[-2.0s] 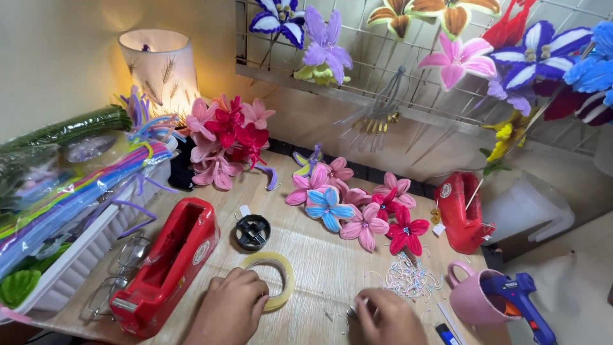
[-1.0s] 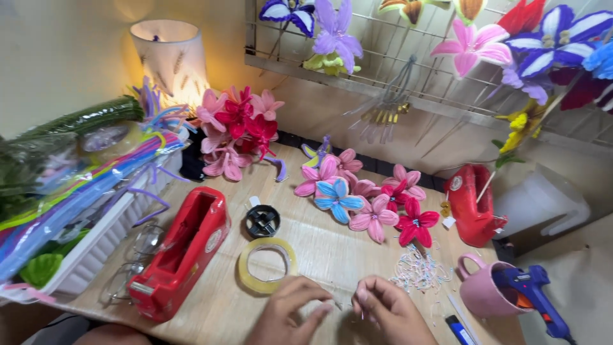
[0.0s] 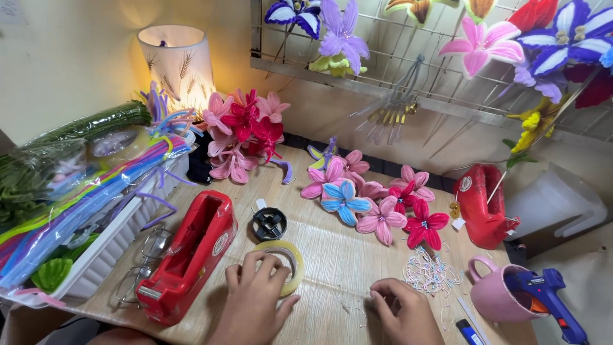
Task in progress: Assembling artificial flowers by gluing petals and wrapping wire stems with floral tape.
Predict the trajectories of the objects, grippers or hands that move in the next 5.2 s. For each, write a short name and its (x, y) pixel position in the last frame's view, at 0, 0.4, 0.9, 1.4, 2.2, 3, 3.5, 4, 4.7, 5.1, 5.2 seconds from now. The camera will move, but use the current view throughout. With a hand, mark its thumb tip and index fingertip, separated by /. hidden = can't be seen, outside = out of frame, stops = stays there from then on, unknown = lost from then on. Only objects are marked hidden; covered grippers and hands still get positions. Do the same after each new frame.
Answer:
roll of clear yellowish tape: (278, 267) (292, 277) (319, 300) (327, 295) (326, 313) (332, 334) (325, 325) (321, 338) (312, 342) (310, 326) (308, 321)
left hand: (297, 298)/(290, 279) (294, 278)/(294, 283) (320, 306)/(328, 283) (340, 333)/(337, 283) outside/(336, 295) (326, 335)/(339, 323) (293, 302)/(319, 305) (315, 325)/outside outside (309, 322)/(297, 322) (299, 309)/(287, 324)
right hand: (371, 294)/(371, 295) (334, 318)/(335, 310) (314, 336)/(325, 331) (347, 319)/(341, 308) (346, 320)/(347, 317) (364, 331)/(358, 314) outside/(357, 320) outside outside outside outside

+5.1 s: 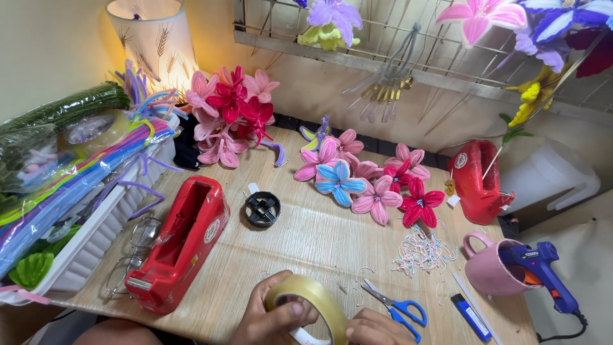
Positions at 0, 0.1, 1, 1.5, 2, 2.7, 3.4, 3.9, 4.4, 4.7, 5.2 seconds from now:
roll of clear yellowish tape: (306, 310) (304, 306) (315, 335) (322, 335) (321, 337) (314, 342) (318, 340) (319, 342) (320, 342) (319, 337) (321, 344)
left hand: (305, 306)/(293, 306) (295, 294)/(283, 309) (317, 319)/(302, 336) (308, 294)/(299, 329) (311, 294)/(305, 329) (312, 303)/(287, 330) (314, 301)/(290, 327) (317, 302)/(298, 332) (319, 303)/(303, 333) (319, 299)/(305, 327) (332, 311)/(304, 332)
right hand: (343, 334)/(348, 335) (336, 331)/outside (342, 344)/outside outside/(335, 337) outside/(338, 340) outside/(335, 344) outside outside outside outside/(338, 324) outside

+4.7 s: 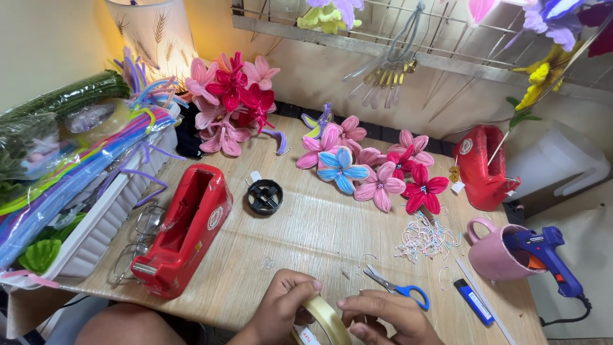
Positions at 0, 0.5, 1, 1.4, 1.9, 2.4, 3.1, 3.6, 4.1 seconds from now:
left hand: (322, 285)/(308, 312) (334, 296)/(307, 316) (323, 285)/(300, 309) (325, 288)/(302, 314) (319, 282)/(296, 303) (326, 292)/(301, 313) (321, 289)/(301, 313) (313, 275)/(293, 301) (319, 282)/(301, 309)
right hand: (349, 329)/(340, 308) (342, 334)/(347, 335) (349, 327)/(348, 318) (339, 319)/(343, 323) (354, 326)/(357, 332) (331, 327)/(342, 331) (331, 336)/(331, 326) (352, 344)/(332, 320) (330, 334)/(342, 331)

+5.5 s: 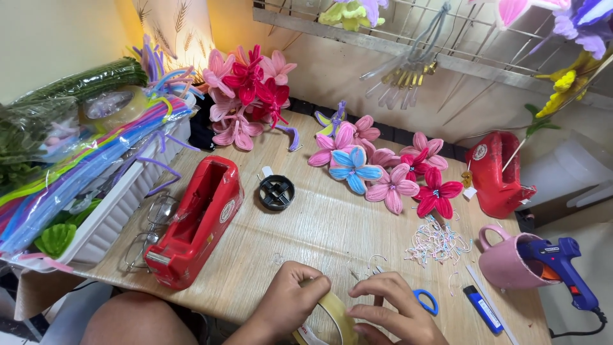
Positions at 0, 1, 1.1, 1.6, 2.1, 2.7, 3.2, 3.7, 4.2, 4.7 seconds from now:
roll of clear yellowish tape: (329, 321) (332, 321) (331, 321) (330, 321) (335, 320) (338, 321) (345, 317) (351, 307) (359, 318) (356, 310)
left hand: (329, 282)/(307, 302) (331, 285)/(306, 302) (331, 286)/(306, 302) (330, 281)/(316, 307) (335, 281)/(318, 306) (336, 286)/(317, 305) (339, 274)/(328, 304) (372, 334)/(369, 275) (370, 339)/(375, 303) (368, 337)/(380, 312)
right hand: (353, 321)/(348, 310) (352, 319)/(355, 318) (353, 315)/(357, 317) (359, 329)/(346, 305) (363, 311)/(356, 318) (356, 318)/(356, 316) (374, 308)/(368, 314) (373, 296)/(369, 299) (381, 296)/(376, 301) (380, 303)/(377, 311)

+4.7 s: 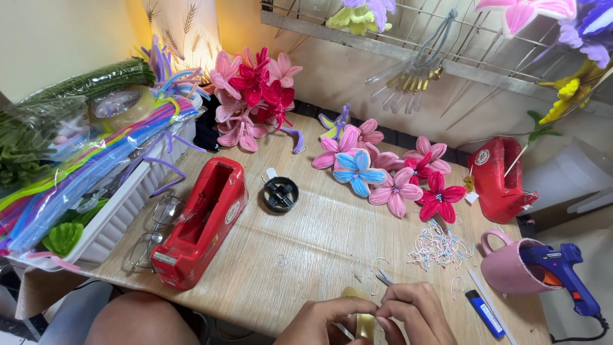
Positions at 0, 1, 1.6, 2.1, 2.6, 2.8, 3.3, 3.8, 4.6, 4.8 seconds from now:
roll of clear yellowish tape: (359, 314) (360, 318) (357, 326) (350, 333) (333, 325) (332, 328) (344, 335) (332, 324) (313, 305) (299, 292)
blue-handled scissors: (388, 281) (388, 281) (388, 281) (388, 281) (412, 306) (424, 314) (416, 331) outside (430, 298) (438, 303)
small bunch of thin flower stamens: hidden hidden hidden (372, 298) (357, 283) (358, 284) hidden hidden hidden hidden
left hand: (371, 342)/(383, 317) (365, 332)/(371, 304) (379, 323)/(383, 316) (363, 301)/(373, 300) (347, 291)/(358, 292) (347, 291)/(358, 294) (358, 309)/(368, 311) (371, 334)/(380, 334) (326, 277)/(337, 279) (313, 261)/(326, 263)
right hand: (384, 308)/(380, 316) (384, 311)/(383, 315) (386, 305)/(380, 313) (421, 298)/(429, 306) (423, 324)/(433, 318) (436, 329)/(438, 326) outside/(435, 334) outside (431, 318)/(441, 312) (438, 321)/(454, 308)

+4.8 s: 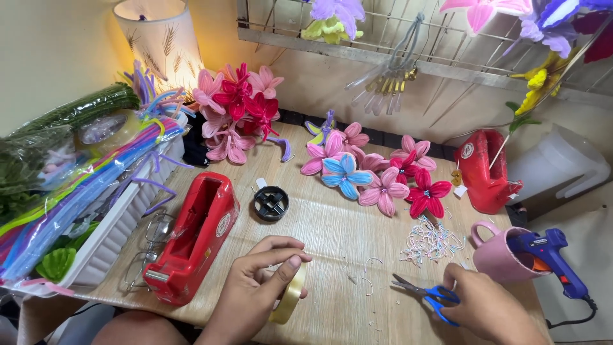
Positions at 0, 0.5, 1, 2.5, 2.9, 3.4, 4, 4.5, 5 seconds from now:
roll of clear yellowish tape: (289, 292) (320, 314) (328, 311) (319, 303) (326, 306) (331, 314) (328, 308) (335, 312) (339, 317)
left hand: (301, 262)/(314, 262) (329, 284)/(341, 281) (338, 316)/(345, 281) (339, 327)/(336, 261) (344, 332)/(344, 273) (347, 332)/(347, 296) (352, 328)/(343, 287) (351, 319)/(346, 301) (353, 324)/(357, 302)
right hand: (434, 313)/(448, 298) (364, 304)/(356, 282) (355, 308)/(359, 315) (353, 315)/(348, 288) (344, 310)/(340, 303) (348, 303)/(352, 312) (345, 311)/(342, 297) (355, 304)/(352, 308) (356, 304)/(353, 310)

